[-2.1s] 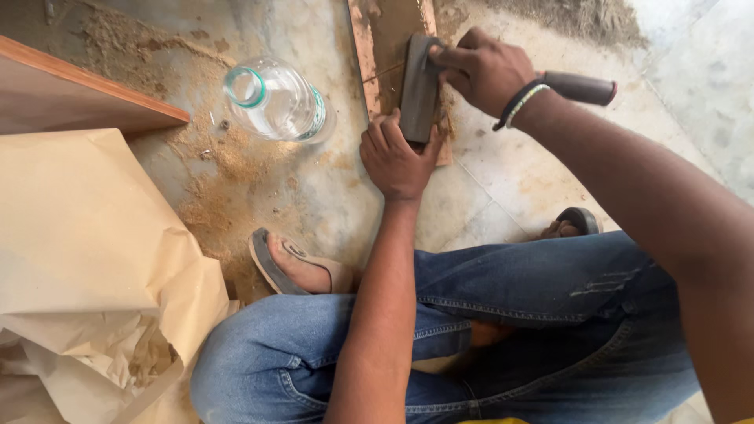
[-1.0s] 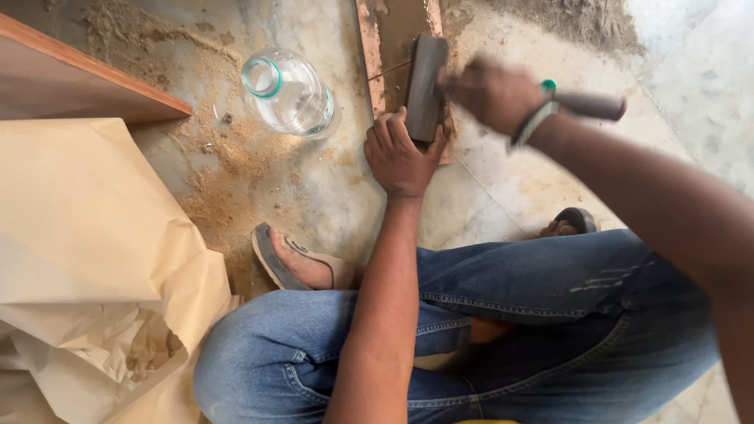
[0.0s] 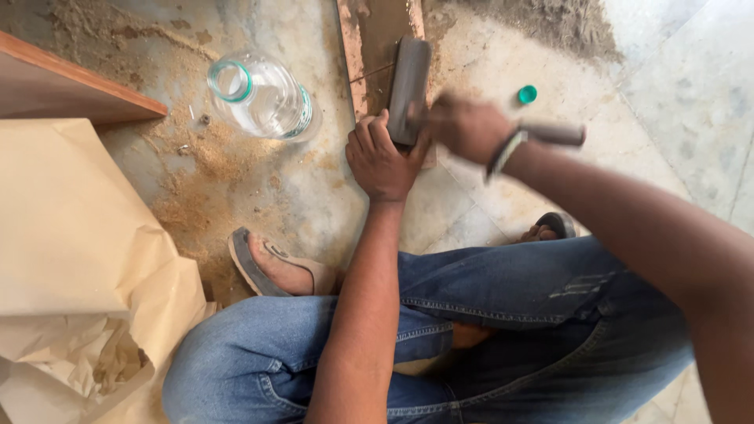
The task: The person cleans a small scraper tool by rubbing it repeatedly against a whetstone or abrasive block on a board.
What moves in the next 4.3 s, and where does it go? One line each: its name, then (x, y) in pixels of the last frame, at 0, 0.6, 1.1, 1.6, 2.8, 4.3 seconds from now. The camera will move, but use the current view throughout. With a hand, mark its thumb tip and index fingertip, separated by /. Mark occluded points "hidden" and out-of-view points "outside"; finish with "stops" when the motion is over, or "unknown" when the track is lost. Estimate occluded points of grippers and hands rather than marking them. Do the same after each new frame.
metal scraper with dark handle: (536, 132) (548, 118) (545, 108) (541, 119) (549, 95) (537, 145)
right hand: (429, 111)/(415, 97) (436, 82)/(433, 74) (426, 107)/(411, 97) (430, 107)/(417, 91) (436, 77)/(430, 56) (424, 142)/(410, 121)

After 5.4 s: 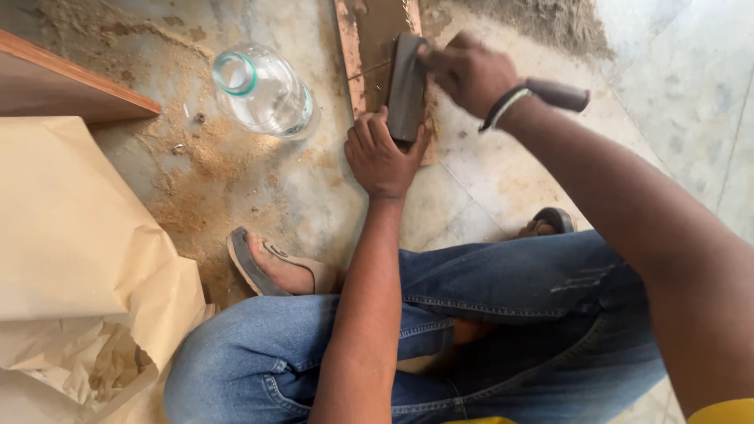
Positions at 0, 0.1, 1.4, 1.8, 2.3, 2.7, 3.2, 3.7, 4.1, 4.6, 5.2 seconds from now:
metal scraper with dark handle: (542, 91) (543, 103) (542, 97) (547, 105) (552, 108) (552, 87) (543, 131) (557, 93) (548, 110) (549, 103) (538, 129)
left hand: (423, 125)/(383, 110) (424, 124)/(384, 108) (426, 121)/(383, 106) (431, 119)/(388, 104) (432, 116)/(389, 99) (434, 116)/(391, 101) (439, 125)/(390, 103) (430, 124)/(389, 109) (427, 124)/(386, 105) (427, 122)/(385, 107) (434, 125)/(384, 108)
right hand: (432, 72)/(422, 56) (428, 74)/(424, 65) (430, 70)/(422, 52) (436, 96)/(423, 78) (441, 113)/(425, 102) (436, 72)/(429, 63) (433, 119)/(419, 109) (443, 76)/(437, 64) (437, 89)/(428, 66) (432, 95)/(421, 79) (424, 120)/(412, 102)

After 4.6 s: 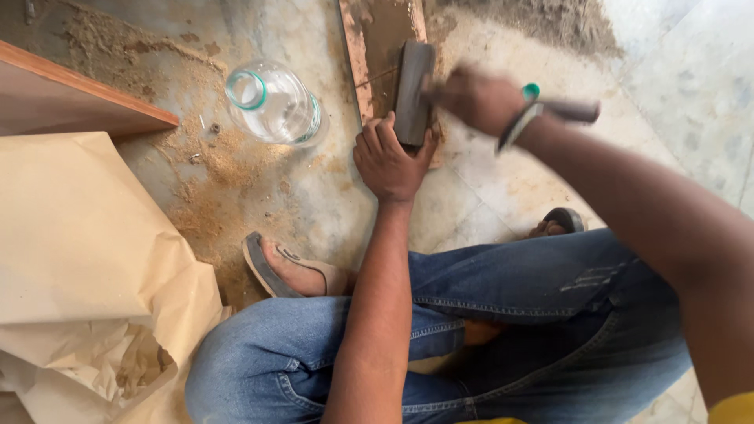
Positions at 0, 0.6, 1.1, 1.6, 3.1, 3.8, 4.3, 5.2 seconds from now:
metal scraper with dark handle: (553, 108) (542, 134) (554, 108) (540, 131) (538, 108) (536, 129) (547, 98) (539, 135)
right hand: (437, 103)/(426, 88) (430, 128)/(418, 110) (435, 95)/(426, 81) (432, 130)/(423, 120) (433, 108)/(418, 92) (429, 126)/(413, 109) (437, 100)/(424, 80) (435, 122)/(414, 111)

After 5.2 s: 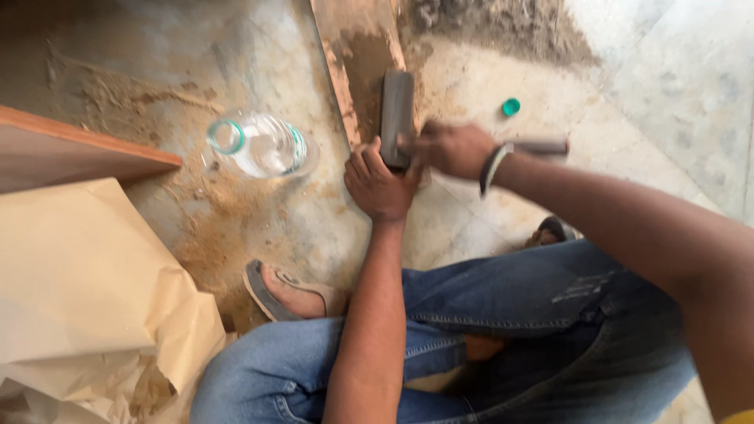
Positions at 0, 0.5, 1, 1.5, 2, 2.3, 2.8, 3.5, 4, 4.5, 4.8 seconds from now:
metal scraper with dark handle: (522, 147) (536, 111) (526, 128) hidden hidden hidden hidden (438, 165) (461, 183) (449, 213) (450, 214)
left hand: (421, 144)/(377, 137) (419, 147)/(379, 136) (421, 143)/(378, 131) (429, 149)/(393, 138) (533, 151)/(489, 125) (455, 140)/(431, 106) (434, 133)/(425, 86) (375, 143)/(404, 141) (392, 163)/(391, 133) (415, 182)/(404, 154) (411, 180)/(404, 162)
right hand: (421, 142)/(401, 133) (424, 110)/(412, 93) (420, 132)/(404, 118) (480, 49)/(474, 20) (433, 115)/(430, 86) (423, 119)/(417, 91) (437, 138)/(429, 110) (430, 182)/(415, 139) (456, 156)/(419, 129) (441, 172)/(403, 180) (436, 178)/(402, 183)

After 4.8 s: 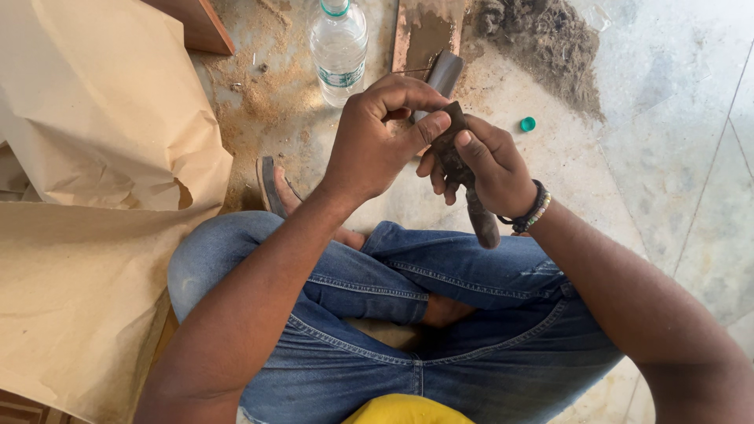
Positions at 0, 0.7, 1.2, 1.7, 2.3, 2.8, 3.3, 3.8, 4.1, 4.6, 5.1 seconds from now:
metal scraper with dark handle: (463, 170) (462, 171) (461, 171) (464, 160) (463, 127) (535, 171) (510, 177) (505, 171) (498, 179) (512, 153) (500, 177)
left hand: (446, 123)/(444, 109) (419, 90)/(432, 107) (408, 87)/(434, 107) (422, 99)/(433, 114) (427, 109)/(432, 115) (433, 133)/(415, 97) (433, 156)/(406, 122) (423, 158)/(403, 121) (421, 162)/(400, 127) (417, 160)/(398, 125) (422, 157)/(398, 121)
right hand: (466, 131)/(430, 133) (464, 132)/(427, 135) (462, 126)/(430, 128) (484, 121)/(440, 108) (443, 140)/(463, 78) (462, 124)/(451, 98) (434, 155)/(427, 132) (432, 149)/(422, 128) (425, 157)/(413, 139) (442, 119)/(437, 97) (421, 153)/(412, 132)

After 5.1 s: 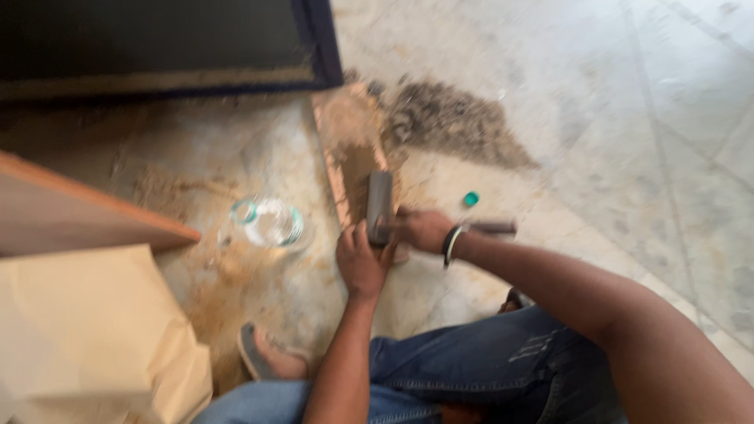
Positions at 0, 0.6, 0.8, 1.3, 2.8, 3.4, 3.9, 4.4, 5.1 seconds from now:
metal scraper with dark handle: (474, 227) (482, 230) (490, 192) (486, 216) (494, 195) (490, 206) (492, 212) (498, 181) (493, 185)
left hand: (397, 240)/(363, 221) (398, 241)/(364, 220) (397, 243)/(365, 220) (399, 237)/(364, 217) (396, 232)/(367, 228) stops
right hand: (396, 235)/(381, 221) (398, 228)/(383, 214) (401, 195)/(393, 186) (400, 221)/(386, 210) (402, 196)/(394, 186) (401, 224)/(392, 215) (405, 220)/(391, 209) (407, 188)/(399, 181) (404, 197)/(391, 188)

